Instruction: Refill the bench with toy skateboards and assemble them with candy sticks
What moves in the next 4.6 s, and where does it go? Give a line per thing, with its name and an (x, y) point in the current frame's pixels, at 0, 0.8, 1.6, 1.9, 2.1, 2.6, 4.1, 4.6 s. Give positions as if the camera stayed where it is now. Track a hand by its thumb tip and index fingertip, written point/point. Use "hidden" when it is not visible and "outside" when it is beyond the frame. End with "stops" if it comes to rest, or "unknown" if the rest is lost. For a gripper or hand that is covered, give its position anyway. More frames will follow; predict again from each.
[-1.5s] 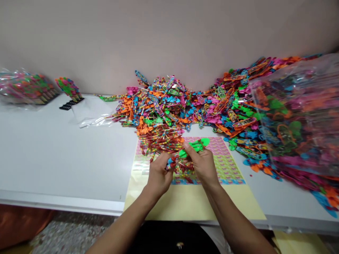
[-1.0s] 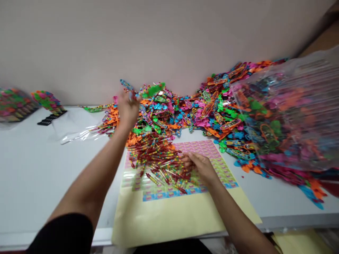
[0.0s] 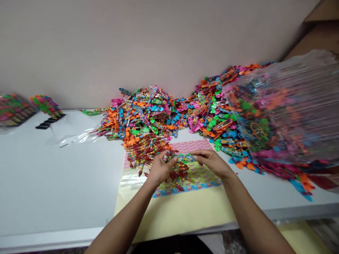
pink toy skateboard: hidden hidden hidden hidden hidden hidden (175, 152) (173, 161)
candy stick with red tip: hidden (165, 170) (166, 164) (168, 164) (167, 163) hidden hidden hidden
left hand: (180, 156)/(175, 159) (165, 162)/(168, 162) (167, 169)/(169, 171) (163, 173)/(169, 162) (163, 167)/(168, 161) unknown
right hand: (193, 157)/(191, 154) (179, 154)/(180, 156) (177, 151)/(181, 154) (175, 153)/(180, 156) (178, 155)/(177, 158) (189, 123)/(196, 121) (185, 155)/(175, 147) (177, 164)/(178, 166)

